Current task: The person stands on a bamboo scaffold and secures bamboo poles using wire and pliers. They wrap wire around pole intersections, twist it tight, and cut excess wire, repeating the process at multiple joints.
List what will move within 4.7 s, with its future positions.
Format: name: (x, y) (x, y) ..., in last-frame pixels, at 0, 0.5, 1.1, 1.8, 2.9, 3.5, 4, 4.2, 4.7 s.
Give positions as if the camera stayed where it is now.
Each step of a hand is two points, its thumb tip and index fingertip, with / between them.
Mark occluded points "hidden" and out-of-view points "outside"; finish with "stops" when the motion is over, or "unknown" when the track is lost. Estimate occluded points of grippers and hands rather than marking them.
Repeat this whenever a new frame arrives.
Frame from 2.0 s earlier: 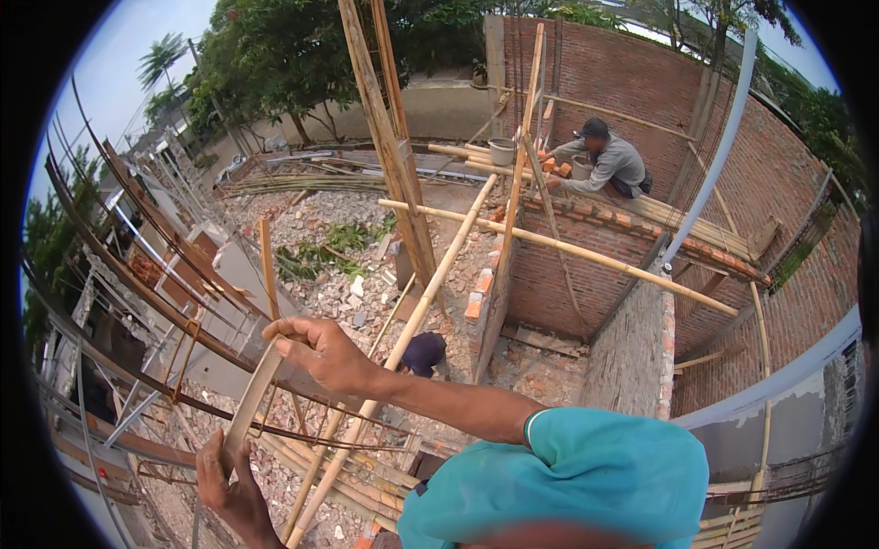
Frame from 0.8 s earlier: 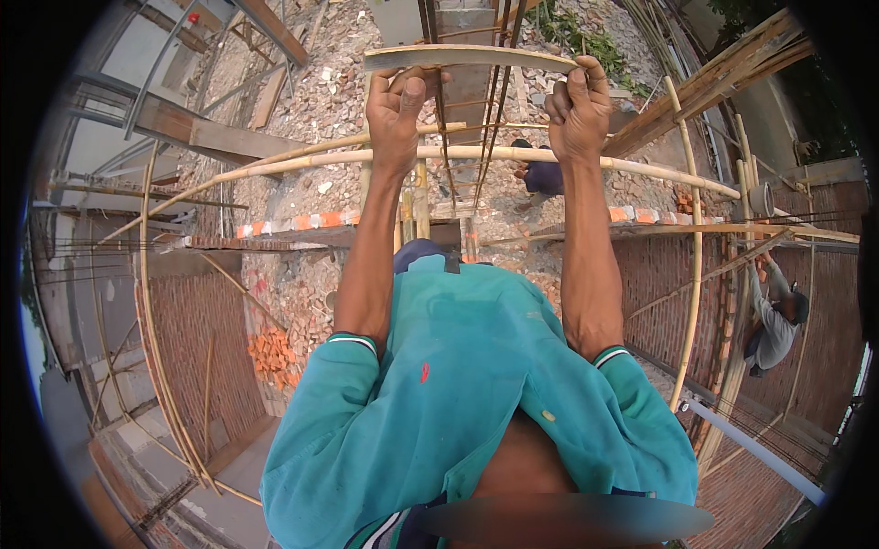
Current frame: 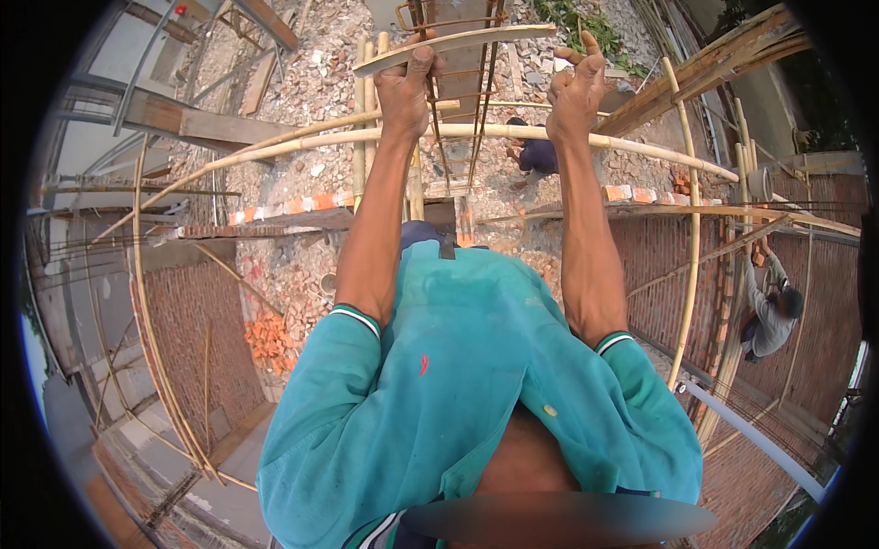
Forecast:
flat bamboo strip: (453, 41) (422, 45) (449, 54) (448, 60) (455, 51) stops
thin tie wire: hidden (562, 106) (519, 76) (490, 59) (499, 53) stops
left hand: (426, 48)/(433, 34) (421, 46)/(426, 50) (425, 59)/(425, 51) (418, 67)/(410, 74) (483, 44)/(478, 30) (478, 44)/(476, 34) (474, 46)/(476, 36) (474, 46)/(480, 36) (484, 50)/(489, 40)
right hand: (579, 54)/(571, 40) (553, 123)/(546, 111) (529, 90)/(521, 76) (488, 55)/(485, 64) (513, 63)/(506, 55) (512, 66)/(504, 59) (506, 65)/(497, 57) (504, 62)/(495, 57) (509, 80)/(514, 66)

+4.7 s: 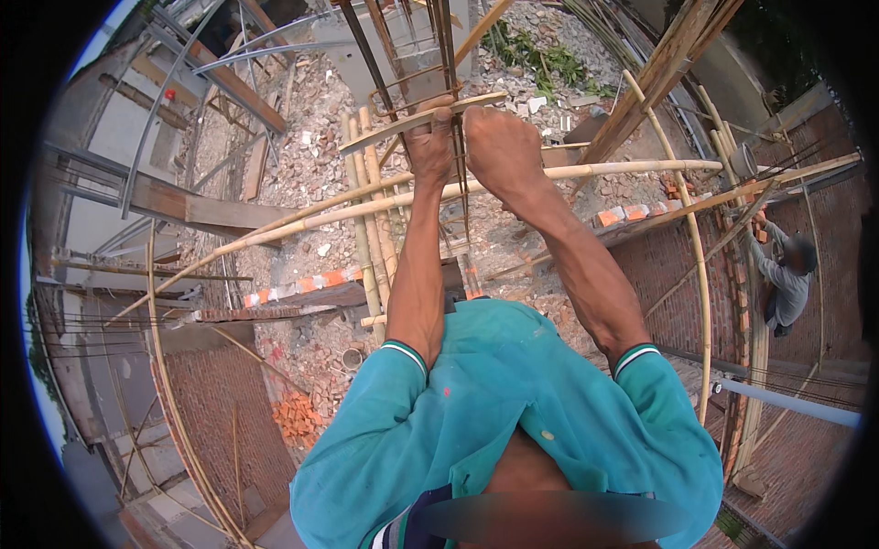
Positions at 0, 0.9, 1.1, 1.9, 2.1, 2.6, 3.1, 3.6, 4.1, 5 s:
flat bamboo strip: (422, 118) (432, 117) (429, 121) (434, 126) (431, 126) (432, 123) (426, 128) (417, 124) (391, 123) hidden
left hand: (445, 111)/(449, 101) (457, 108)/(464, 102) (462, 106)/(468, 100) (477, 108)/(475, 100) (473, 109)/(472, 102) (471, 110)/(468, 101) (468, 111)/(466, 104) (459, 109)/(461, 104) (441, 106)/(444, 103) (435, 298)/(428, 286)
right hand: (472, 134)/(473, 120) (484, 125)/(497, 126) (484, 133)/(484, 125) (487, 94)/(477, 81) (492, 109)/(469, 99) (477, 107)/(479, 106) (481, 126)/(476, 105) (468, 120)/(482, 115) (466, 114)/(469, 104) (468, 294)/(470, 288)

